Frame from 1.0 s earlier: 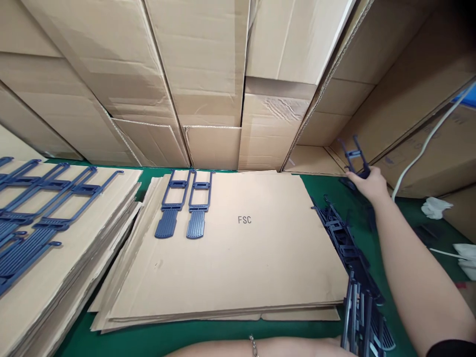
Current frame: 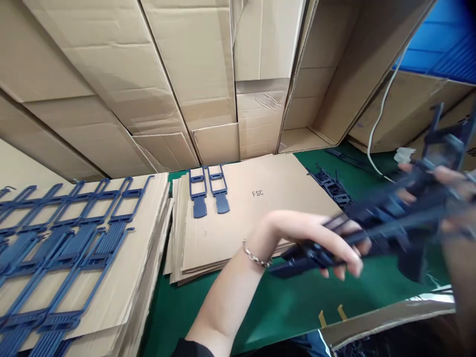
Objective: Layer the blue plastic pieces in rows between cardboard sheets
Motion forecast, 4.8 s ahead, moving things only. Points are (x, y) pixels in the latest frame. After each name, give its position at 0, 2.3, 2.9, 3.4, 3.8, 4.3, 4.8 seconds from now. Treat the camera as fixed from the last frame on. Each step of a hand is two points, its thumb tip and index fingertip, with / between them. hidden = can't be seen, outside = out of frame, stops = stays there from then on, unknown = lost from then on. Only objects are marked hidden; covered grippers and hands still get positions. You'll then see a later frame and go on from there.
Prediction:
bunch of blue plastic pieces: (357, 230) (151, 142) (190, 159) (172, 162) (186, 165) (197, 167) (194, 159)
blue plastic piece: (435, 169) (254, 184) (238, 185) (237, 184) (234, 184) stops
left hand: (372, 287)/(365, 277) (180, 163)/(159, 164) (204, 176)/(186, 172) (188, 174)/(169, 175) (198, 177)/(182, 176) (206, 180)/(190, 178) (204, 174)/(188, 170)
right hand: (420, 169)/(398, 172) (255, 197)/(257, 191) (243, 202)/(239, 193) (242, 222)/(229, 193) (239, 221)/(226, 190) (234, 215)/(227, 188) (235, 212)/(227, 189)

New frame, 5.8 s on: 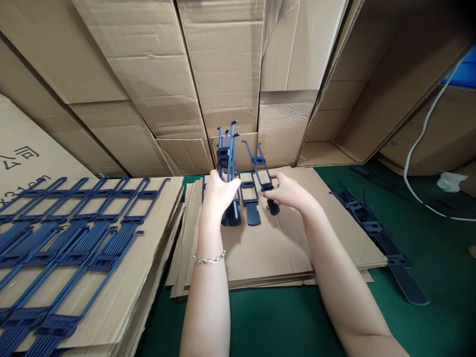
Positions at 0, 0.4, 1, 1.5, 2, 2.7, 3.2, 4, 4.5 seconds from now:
bunch of blue plastic pieces: (228, 167) (220, 166) (231, 174) (231, 176) (227, 167) (228, 160) (237, 168) (227, 169) (232, 169)
blue plastic piece: (264, 180) (278, 190) (267, 193) (267, 193) (267, 199) stops
blue plastic piece: hidden hidden hidden hidden hidden (291, 182) (293, 188) (291, 192) (288, 194)
left hand: (237, 180)/(228, 178) (227, 182)/(217, 180) (235, 189)/(227, 186) (234, 190)/(226, 187) (242, 177)/(235, 177) (245, 168)/(235, 170) (256, 171)/(245, 174) (237, 161)/(238, 170) (240, 162)/(244, 170)
right hand: (266, 195)/(269, 181) (281, 207)/(282, 202) (274, 214)/(273, 207) (273, 217)/(270, 209) (257, 190)/(259, 186) (294, 197)/(298, 177) (293, 204)/(298, 194) (297, 213)/(298, 195) (290, 213)/(293, 196)

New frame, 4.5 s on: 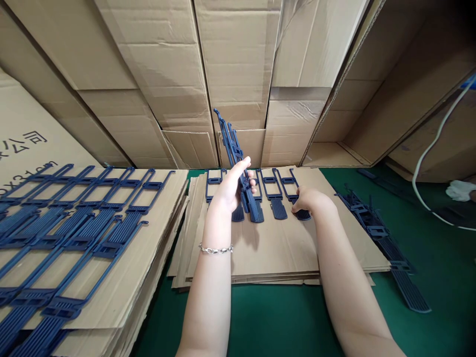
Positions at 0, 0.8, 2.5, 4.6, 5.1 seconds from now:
bunch of blue plastic pieces: (239, 164) (260, 172) hidden hidden hidden
blue plastic piece: hidden hidden (313, 192) (326, 196) (326, 196)
blue plastic piece: hidden hidden (249, 167) (209, 248) (208, 254)
left hand: (248, 157)/(250, 165) (278, 171)/(278, 178) (264, 174)/(262, 181) unknown
right hand: (294, 212)/(297, 195) (298, 205)/(289, 192) (315, 200)/(326, 196) (211, 256)/(218, 229) (371, 221)/(394, 210)

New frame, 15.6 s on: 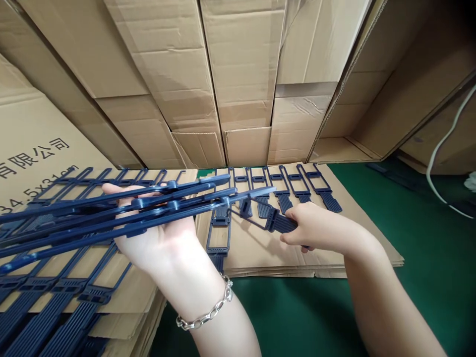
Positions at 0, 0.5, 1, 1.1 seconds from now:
blue plastic piece: (269, 219) (279, 205) (271, 227) (267, 229)
left hand: (116, 190)/(110, 190) (137, 191)/(114, 194) unknown
right hand: (287, 236)/(301, 233) (289, 205)/(296, 222) (277, 241)/(271, 234) (272, 248)/(266, 243)

